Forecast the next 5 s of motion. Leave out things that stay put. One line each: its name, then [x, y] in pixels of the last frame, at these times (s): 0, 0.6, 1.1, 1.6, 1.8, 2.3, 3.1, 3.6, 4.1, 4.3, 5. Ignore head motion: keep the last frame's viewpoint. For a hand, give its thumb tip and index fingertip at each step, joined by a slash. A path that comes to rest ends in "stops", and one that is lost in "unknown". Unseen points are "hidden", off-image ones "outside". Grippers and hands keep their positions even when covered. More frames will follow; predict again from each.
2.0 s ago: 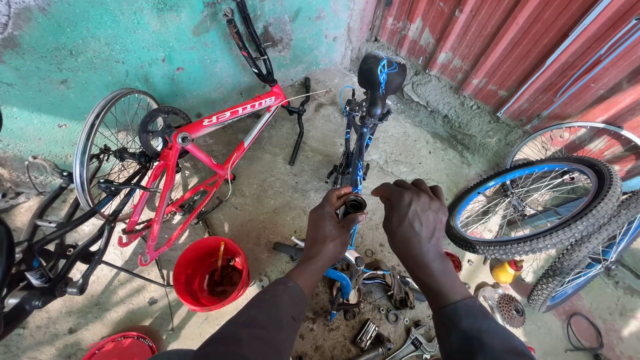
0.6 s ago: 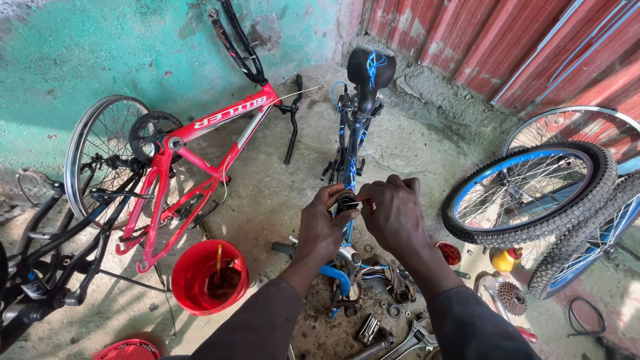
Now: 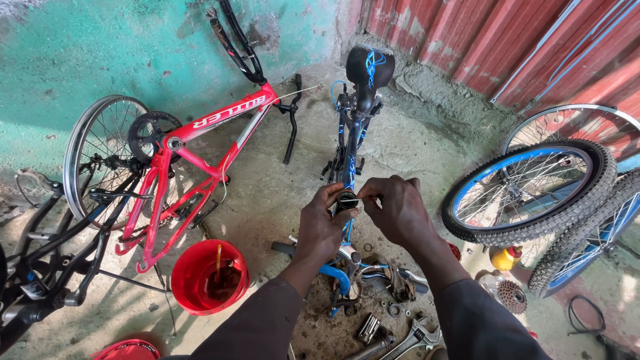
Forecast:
black-handled screwdriver: [360, 199] [364, 198] [377, 191] [397, 169] [389, 161] [390, 176] [386, 187] stops
left hand: [359, 210]/[345, 185] [357, 209]/[345, 185] [358, 214]/[345, 188] [358, 213]/[344, 188] [358, 214]/[344, 187] [358, 211]/[343, 187] [359, 211]/[360, 194] [356, 212]/[357, 196] [356, 213]/[353, 207] stops
right hand: [370, 199]/[364, 202] [371, 198]/[366, 202] [383, 194]/[378, 195] [386, 177]/[392, 170] [393, 156]/[391, 147] [394, 168]/[395, 160] [378, 177]/[386, 177] [382, 176]/[376, 178] [381, 176]/[375, 181] [383, 173]/[379, 179] [384, 171]/[378, 178]

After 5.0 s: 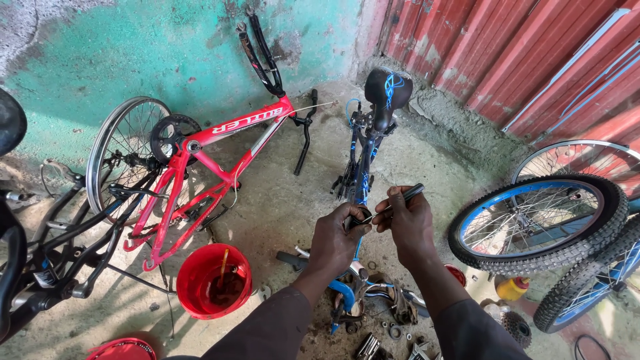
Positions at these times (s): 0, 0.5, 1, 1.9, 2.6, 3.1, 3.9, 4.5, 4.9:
left hand: [367, 227]/[363, 222] [368, 228]/[362, 221] [369, 229]/[363, 217] [369, 227]/[362, 221] [367, 225]/[360, 217] [364, 224]/[352, 207] stops
right hand: [397, 188]/[391, 194] [392, 188]/[386, 193] [389, 191]/[382, 196] [390, 187]/[381, 198] [387, 186]/[379, 198] [393, 189]/[381, 199] [387, 196]/[384, 197] stops

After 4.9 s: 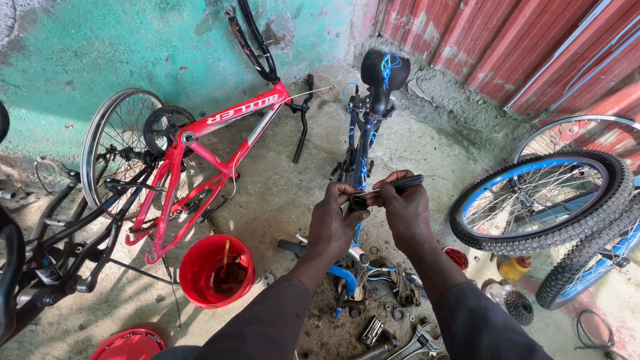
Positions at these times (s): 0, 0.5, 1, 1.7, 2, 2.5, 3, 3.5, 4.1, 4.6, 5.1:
right hand: [384, 186]/[388, 184] [381, 188]/[385, 185] [382, 187]/[386, 185] [381, 188]/[384, 185] [380, 187]/[384, 185] [379, 184]/[382, 182] [374, 187]/[377, 184] [370, 189]/[375, 185] [368, 188]/[372, 187] [368, 188]/[372, 185] [373, 187]/[376, 185]

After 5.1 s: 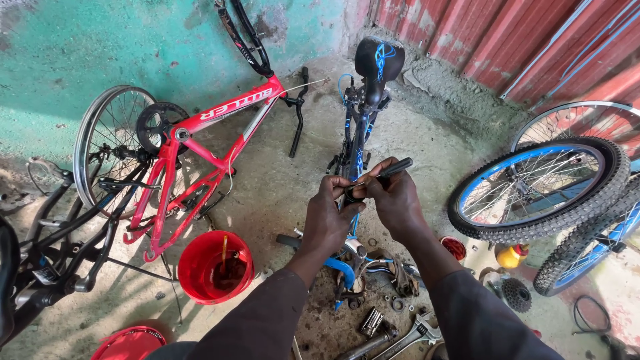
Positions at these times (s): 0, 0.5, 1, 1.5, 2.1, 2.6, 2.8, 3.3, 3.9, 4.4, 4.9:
black-handled screwdriver: [381, 174] [382, 173] [389, 227] [405, 271] [315, 312] stops
dirty brown rag: [404, 279] [404, 279] [404, 279] [404, 279] [395, 266] [390, 232] [424, 211] [365, 234] [347, 197] [373, 216] [448, 203]
left hand: [362, 205]/[346, 186] [362, 204]/[347, 186] [363, 205]/[356, 195] [363, 210]/[356, 199] [369, 211]/[363, 203] [359, 208]/[356, 199] [356, 206]/[354, 195] [359, 207]/[356, 195] [352, 207]/[340, 174] [359, 209]/[343, 177] [358, 206]/[347, 174]
right hand: [367, 178]/[370, 176] [366, 177]/[369, 175] [381, 239]/[381, 238] [400, 265]/[397, 264] [408, 260]/[410, 263] [410, 208]/[409, 211] [464, 166]/[440, 167] [400, 173]/[401, 177] [354, 196]/[360, 200] [384, 178]/[373, 180] [474, 123]/[413, 182]

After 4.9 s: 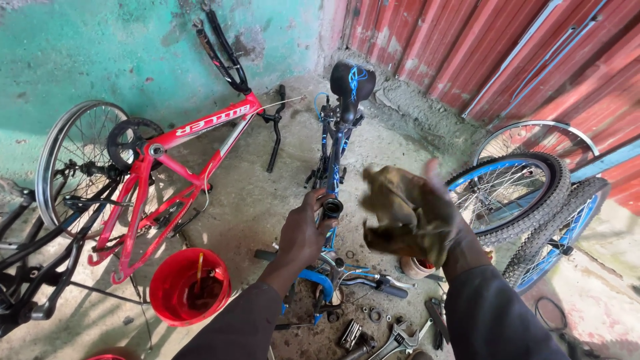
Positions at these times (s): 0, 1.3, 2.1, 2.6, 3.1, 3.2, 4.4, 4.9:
dirty brown rag: [405, 213] [356, 260] [356, 256] [356, 258] [352, 256] [351, 257] [351, 304] [351, 304]
left hand: [334, 219]/[322, 188] [334, 220]/[317, 189] [337, 223]/[320, 194] [334, 221]/[319, 194] [331, 219]/[315, 193] [327, 219]/[315, 193] [304, 203]/[306, 207] [244, 188]/[298, 179]
right hand: [432, 141]/[380, 195] [349, 208]/[337, 207] [337, 209]/[332, 203] [338, 211]/[329, 212] [326, 203]/[322, 197] [326, 205]/[321, 199] [343, 244]/[343, 221] [347, 229]/[354, 226]

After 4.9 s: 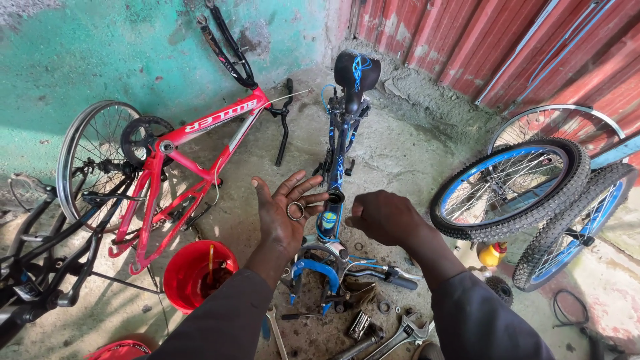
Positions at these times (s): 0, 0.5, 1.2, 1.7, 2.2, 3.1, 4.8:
metal headset bearing ring: [295, 210] [313, 202] [338, 193] [334, 197] [333, 198] stops
small jar of red grease: [428, 252] [428, 252] [428, 252] [428, 252] [428, 252] [428, 252] [443, 260]
left hand: [248, 182]/[302, 172] [267, 171]/[326, 161] [344, 211]/[330, 189] [339, 208]/[332, 191] [345, 221]/[340, 191] [389, 353]/[399, 327] unknown
right hand: [351, 221]/[359, 218] [319, 199]/[318, 199] [345, 189]/[344, 186] [341, 191]/[338, 191] [358, 211]/[353, 206] [463, 267]/[457, 267] [429, 270]/[455, 260]

